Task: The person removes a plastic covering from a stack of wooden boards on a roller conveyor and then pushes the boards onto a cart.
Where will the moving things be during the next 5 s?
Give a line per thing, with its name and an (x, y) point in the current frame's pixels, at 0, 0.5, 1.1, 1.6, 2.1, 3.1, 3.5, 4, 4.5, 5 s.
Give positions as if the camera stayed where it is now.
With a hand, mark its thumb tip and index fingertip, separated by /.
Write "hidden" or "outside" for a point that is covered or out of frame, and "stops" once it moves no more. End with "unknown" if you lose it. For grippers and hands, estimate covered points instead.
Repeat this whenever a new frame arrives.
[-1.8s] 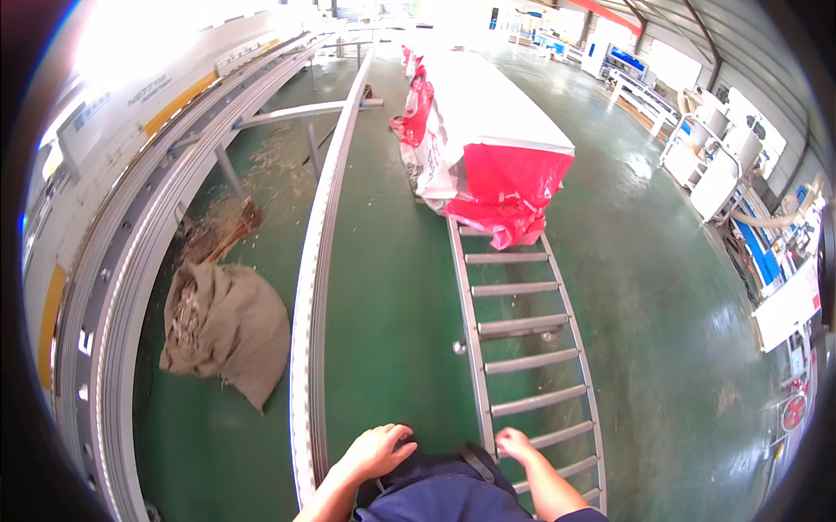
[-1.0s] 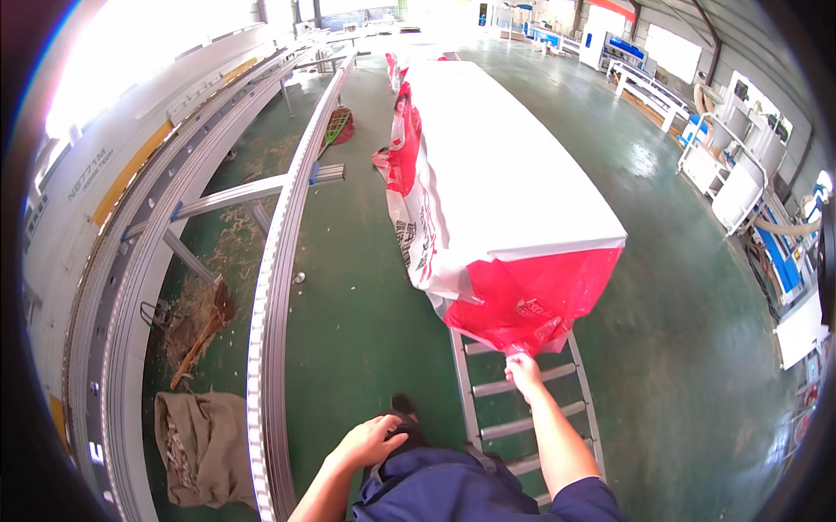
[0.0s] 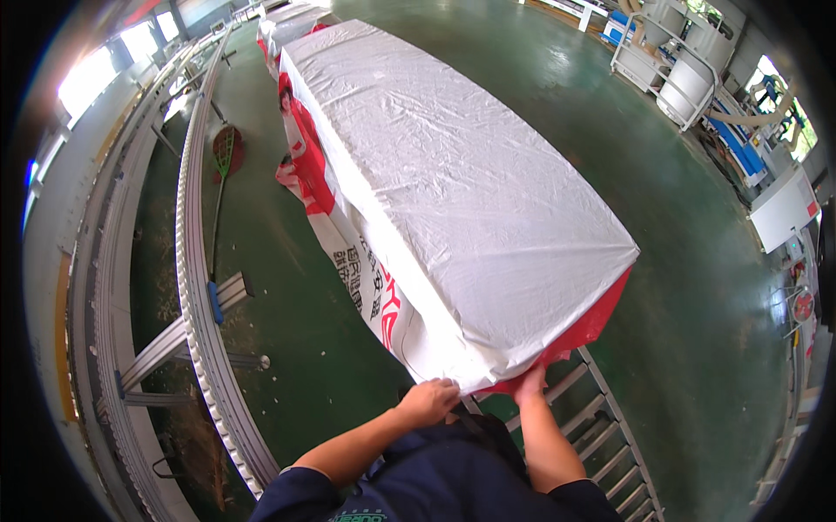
red and white plastic cover: (451, 215) (467, 197) (529, 196) (535, 217) (555, 240) (496, 209) (416, 190) (418, 194) (446, 199) (502, 203)
left hand: (458, 401)/(453, 397) (479, 403)/(470, 398) (498, 364)/(480, 362) (460, 340)/(470, 336) (538, 185)/(535, 206) (444, 358)/(429, 359) (422, 362)/(430, 362) (461, 379)/(484, 361) (527, 386)/(534, 375) (472, 390)/(476, 377)
right hand: (535, 353)/(516, 343) (557, 362)/(555, 355) (610, 299)/(608, 307) (534, 353)/(532, 345) (492, 394)/(490, 379) (599, 193)/(587, 197) (576, 181)/(570, 186) (490, 365)/(483, 342) (540, 374)/(542, 359) (576, 246)/(572, 230)

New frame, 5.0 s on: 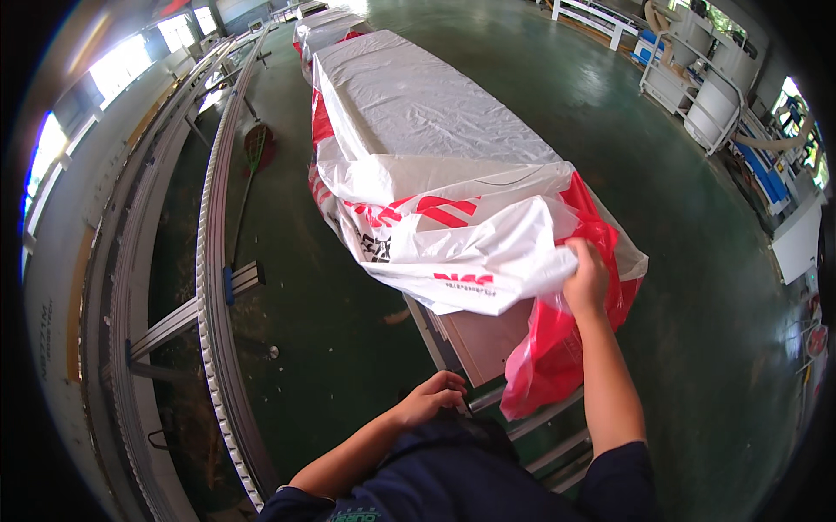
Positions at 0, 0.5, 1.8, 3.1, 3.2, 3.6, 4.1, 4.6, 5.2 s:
red and white plastic cover: (464, 202) (397, 178) (371, 112) (382, 104) (378, 96) (337, 66) (325, 61) (335, 65) (329, 47)
left hand: (458, 395)/(464, 383) (386, 329)/(402, 337) (426, 140)/(429, 130) (324, 147)/(330, 146) (308, 139)/(314, 137) (272, 63)/(276, 60) (324, 64)/(331, 61) (310, 94)/(322, 109) (292, 62)/(301, 59)
right hand: (572, 260)/(569, 244) (435, 182)/(424, 172) (561, 172)/(565, 152) (435, 152)/(440, 150) (416, 141)/(420, 140) (425, 125)/(437, 126) (331, 81)/(338, 75) (349, 40)/(354, 41) (353, 45)/(355, 45)

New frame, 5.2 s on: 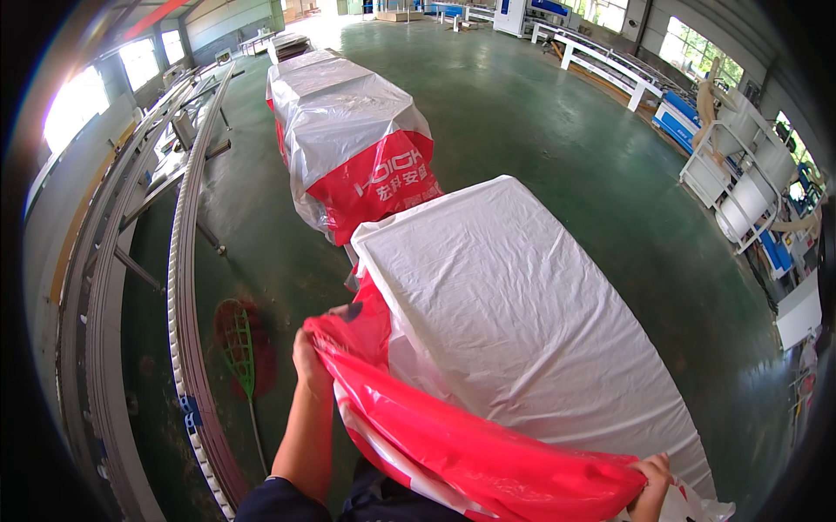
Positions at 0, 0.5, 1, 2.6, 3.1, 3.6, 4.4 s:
red and white plastic cover: (503, 378) (507, 299) (499, 311) (556, 302) (540, 348) (576, 331) (693, 504)
left hand: (320, 324)/(345, 310) (421, 177)/(417, 167) (376, 332)/(383, 333) (527, 267)/(533, 253) (404, 260)/(395, 242) (485, 158)/(490, 160) (484, 301)/(496, 284)
right hand: (637, 475)/(636, 465) (734, 436)/(746, 423) (553, 456)/(593, 415) (575, 421)/(594, 413) outside (658, 458)/(657, 459) (603, 488)/(606, 487)

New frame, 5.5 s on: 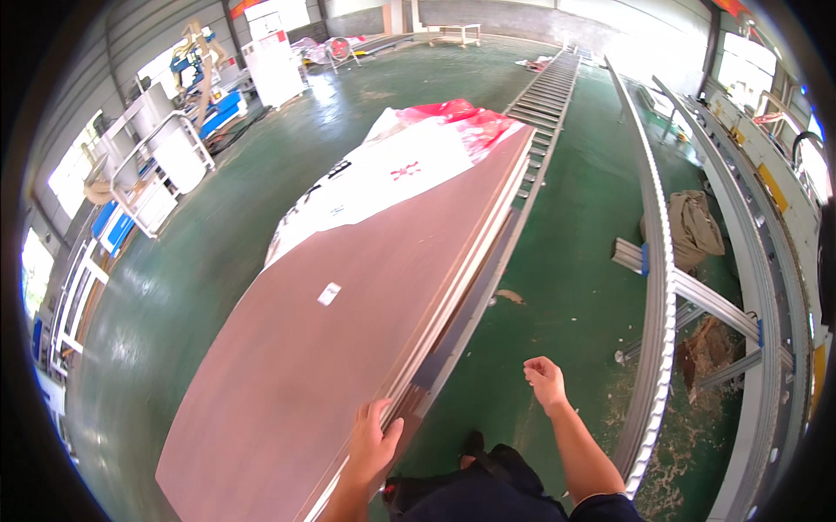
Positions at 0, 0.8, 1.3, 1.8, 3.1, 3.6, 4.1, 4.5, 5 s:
red and white plastic cover: (385, 170) (385, 170) (415, 178) (362, 177) stops
stack of brown wooden boards: (346, 333) (346, 333) (346, 333) (346, 333) (346, 333) (346, 333) (346, 333) (416, 214) (392, 232)
left hand: (395, 421)/(385, 405) (493, 213)/(480, 196) (479, 216)/(451, 210) (494, 239)/(461, 236) (463, 236)/(427, 242) (461, 265)/(419, 272) (465, 265)/(422, 272) (467, 250)/(426, 255) (468, 239)/(431, 244)
right hand: (527, 370)/(526, 366) (597, 258)/(596, 257) (502, 150)/(497, 129) (416, 88)/(412, 86) (510, 158)/(506, 148) (513, 159)/(509, 150) (515, 159)/(510, 149) (516, 151)/(511, 142) (510, 142)/(508, 134)

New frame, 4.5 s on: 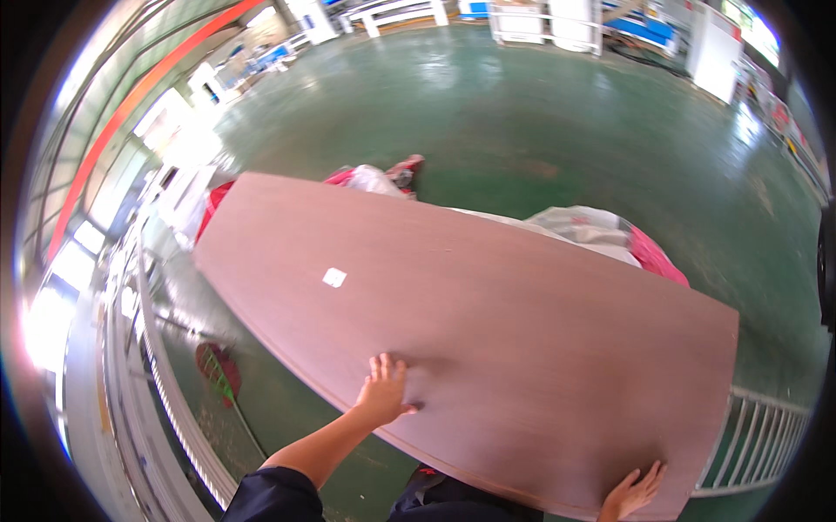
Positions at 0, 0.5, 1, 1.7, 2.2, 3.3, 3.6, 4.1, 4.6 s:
stack of brown wooden boards: (477, 339) (455, 307) (437, 288) (436, 281) (442, 281) (516, 341) (526, 343) (550, 355) (585, 358)
left hand: (413, 412)/(397, 363) (437, 414)/(421, 367) (451, 412)/(431, 375) (366, 385)/(326, 386) (365, 377)/(325, 376) (338, 349)/(323, 330) (344, 351)/(328, 331) (360, 359)/(341, 338) (385, 367)/(364, 345)
right hand: (641, 474)/(660, 463) (658, 464)/(676, 455) (675, 460)/(691, 452) (699, 465)/(716, 456) (674, 469)/(694, 461) (644, 502)/(633, 512) (646, 503)/(636, 514) (659, 503)/(649, 512) (680, 498)/(669, 510)

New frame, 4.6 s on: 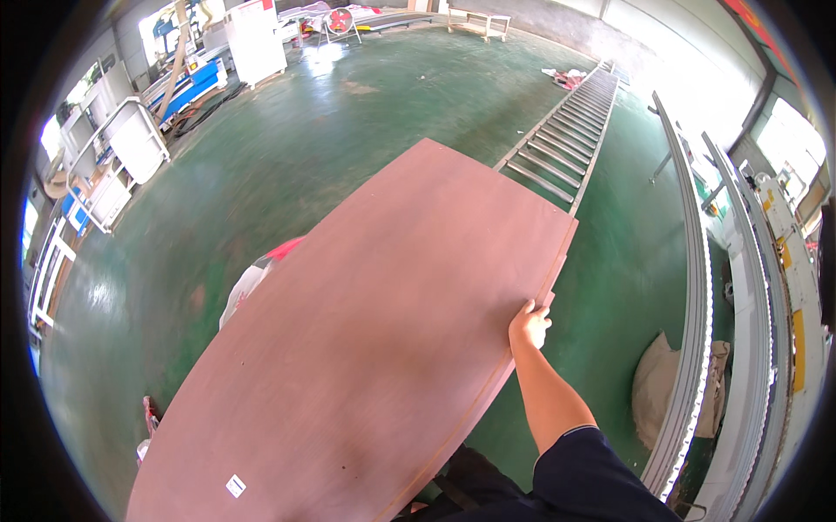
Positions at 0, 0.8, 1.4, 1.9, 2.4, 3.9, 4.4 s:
stack of brown wooden boards: (359, 352) (413, 310) (415, 292) (439, 266) (474, 239) (529, 166) (537, 148)
left hand: outside (332, 477)/(301, 483) (393, 420)/(350, 411) (460, 388)/(424, 360) (473, 356)/(444, 322) (537, 250)/(517, 217) (542, 228)/(522, 199)
right hand: (531, 301)/(543, 311) (535, 275)/(545, 282) (496, 366)/(503, 363) (539, 392)/(547, 388) (571, 364)/(573, 362) (692, 281)/(702, 273) (685, 228)/(693, 222)

